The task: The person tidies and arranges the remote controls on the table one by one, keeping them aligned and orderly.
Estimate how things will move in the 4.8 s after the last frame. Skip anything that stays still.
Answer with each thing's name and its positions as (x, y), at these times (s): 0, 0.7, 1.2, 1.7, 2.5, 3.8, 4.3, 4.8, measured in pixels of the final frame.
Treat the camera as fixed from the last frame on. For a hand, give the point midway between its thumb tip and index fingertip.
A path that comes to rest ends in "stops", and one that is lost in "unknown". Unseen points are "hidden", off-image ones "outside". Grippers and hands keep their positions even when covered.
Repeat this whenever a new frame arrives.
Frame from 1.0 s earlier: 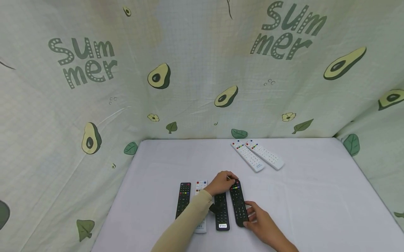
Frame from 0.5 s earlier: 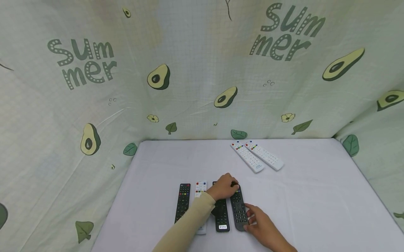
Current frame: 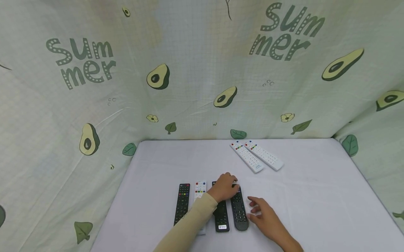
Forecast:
white remote control with blue logo: (247, 157) (247, 157) (247, 157) (247, 158) (244, 160) (255, 180) (260, 193) (260, 200)
left hand: (240, 185) (232, 172) (229, 162) (228, 153) (227, 152) (238, 161) (249, 170) (252, 174)
right hand: (251, 210) (266, 173) (263, 168) (262, 169) (261, 170) (273, 194) (274, 210) (272, 219)

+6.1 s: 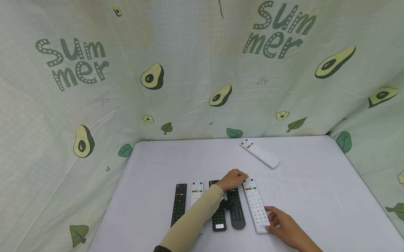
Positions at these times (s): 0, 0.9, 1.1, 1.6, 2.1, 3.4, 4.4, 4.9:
white remote control: (259, 153) (259, 153) (259, 153) (260, 153) (259, 157) (261, 165) (275, 184) (278, 194)
left hand: (250, 179) (240, 165) (236, 161) (235, 155) (237, 150) (242, 155) (259, 163) (265, 170)
right hand: (268, 221) (284, 168) (283, 164) (281, 162) (280, 164) (283, 170) (295, 200) (296, 213)

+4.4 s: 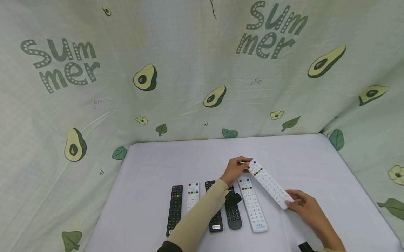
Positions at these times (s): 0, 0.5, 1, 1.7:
white remote control: (270, 183) (274, 193) (274, 200) (274, 202)
left hand: (254, 163) (260, 170) (265, 172) (271, 175)
right hand: (290, 199) (292, 212) (289, 219) (290, 221)

